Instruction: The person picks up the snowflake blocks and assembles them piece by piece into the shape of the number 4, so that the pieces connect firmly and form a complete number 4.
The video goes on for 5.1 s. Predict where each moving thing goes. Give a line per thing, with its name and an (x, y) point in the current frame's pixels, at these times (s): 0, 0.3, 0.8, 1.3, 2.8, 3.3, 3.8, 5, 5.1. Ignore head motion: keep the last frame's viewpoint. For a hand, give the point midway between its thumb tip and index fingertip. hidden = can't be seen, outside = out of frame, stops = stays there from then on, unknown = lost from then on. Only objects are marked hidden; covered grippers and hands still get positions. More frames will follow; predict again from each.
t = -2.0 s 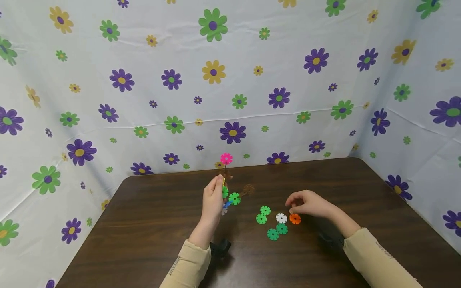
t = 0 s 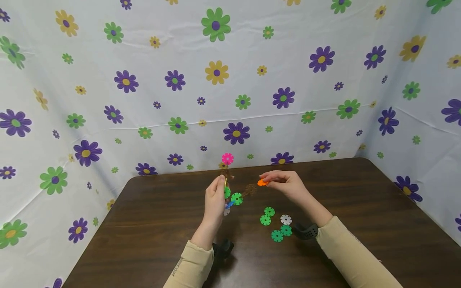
multicolored snowflake block assembly: (232, 188) (231, 188) (232, 188) (233, 189) (236, 194) (238, 191) (243, 181) (239, 184) (240, 184)
orange snowflake block: (263, 182) (260, 184) (258, 187) (258, 189) (263, 193) (265, 190) (271, 183) (265, 187) (265, 187)
left hand: (226, 184) (226, 184) (226, 184) (227, 185) (233, 185) (233, 185) (240, 184) (254, 191) (254, 190)
right hand: (266, 183) (262, 184) (260, 188) (260, 191) (254, 196) (256, 192) (261, 183) stops

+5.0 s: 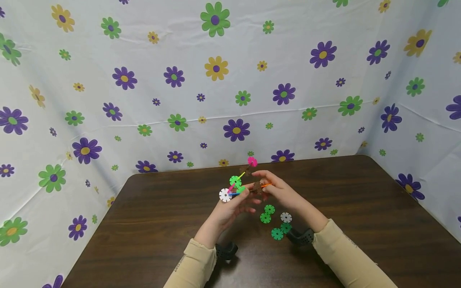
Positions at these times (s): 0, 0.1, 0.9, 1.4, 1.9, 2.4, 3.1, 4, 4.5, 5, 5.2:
multicolored snowflake block assembly: (239, 182) (239, 182) (232, 179) stops
orange snowflake block: (265, 185) (265, 185) (260, 180) stops
white snowflake block: (286, 218) (286, 218) (286, 218) (284, 217) (286, 207) (274, 178) (270, 178) stops
left hand: (254, 189) (254, 189) (245, 183) (246, 184) (246, 183) (245, 183) (248, 183) (246, 183) stops
right hand: (258, 182) (259, 181) (279, 204) (284, 218) (287, 208) (274, 177) (270, 177) (267, 178) (272, 178) (284, 221) (285, 228)

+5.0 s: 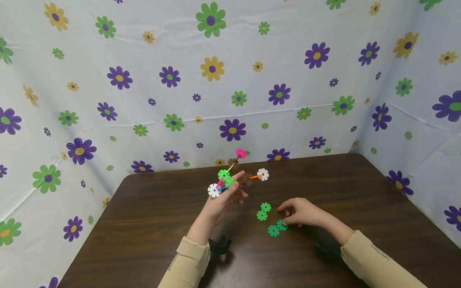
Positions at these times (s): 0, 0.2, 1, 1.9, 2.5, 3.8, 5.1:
white snowflake block: (263, 174) (264, 176) (264, 176) (263, 176) (264, 176) (270, 182) (264, 174)
dark green snowflake block: (282, 225) (282, 225) (283, 222) (261, 201) (251, 196) (255, 194) (251, 190)
right hand: (280, 219) (281, 225) (283, 227) (262, 206) (253, 200) (256, 199) (252, 198)

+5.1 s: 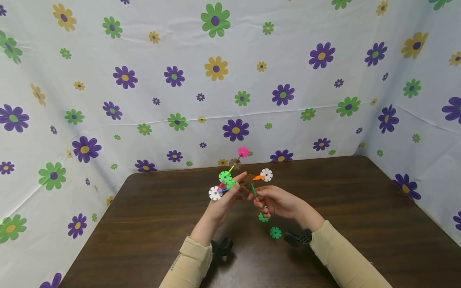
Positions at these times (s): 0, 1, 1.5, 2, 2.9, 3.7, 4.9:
white snowflake block: (267, 174) (267, 175) (268, 175) (269, 176) (268, 175) (270, 178) (272, 183)
dark green snowflake block: (275, 233) (275, 233) (277, 233) (279, 236) (265, 213) (256, 205) (256, 205)
right hand: (255, 198) (276, 234) (276, 237) (280, 239) (265, 218) (257, 210) (257, 211)

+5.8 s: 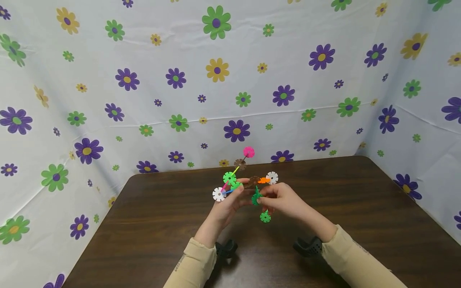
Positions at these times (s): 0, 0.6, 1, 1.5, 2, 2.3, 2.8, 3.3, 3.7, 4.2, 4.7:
white snowflake block: (272, 178) (271, 175) (269, 175) (268, 173) (265, 171) (266, 173) (266, 172) (266, 173) (267, 174) (269, 176) (270, 177)
light green snowflake block: (269, 209) (269, 209) (269, 209) (269, 209) (269, 209) (269, 209) (268, 209) (271, 192) (269, 163) (254, 170) (251, 172)
right hand: (259, 204) (258, 198) (257, 196) (257, 196) (260, 197) (268, 201) (268, 211) (271, 190) (271, 160) (256, 167) (253, 169)

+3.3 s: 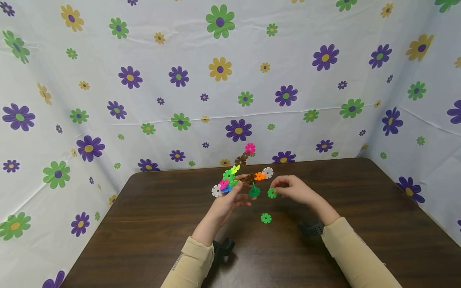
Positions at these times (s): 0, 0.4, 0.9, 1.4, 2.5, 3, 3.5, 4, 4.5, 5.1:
orange snowflake block: (260, 176) (262, 177) (262, 179) (263, 180) (260, 182) (263, 183) (266, 183) stops
dark green snowflake block: (254, 186) (255, 187) (256, 188) (257, 189) (257, 189) (258, 190) (259, 191) stops
dark green snowflake block: (254, 192) (256, 193) (256, 195) (258, 195) (258, 196) (259, 196) (260, 197) stops
light green snowflake block: (272, 193) (271, 163) (256, 170) (253, 172) (252, 171) (255, 174) (258, 176) stops
left hand: (245, 179) (246, 180) (247, 181) (248, 182) (249, 186) (250, 187) stops
right hand: (272, 191) (273, 160) (258, 167) (255, 169) (251, 172) (250, 172) (256, 182) stops

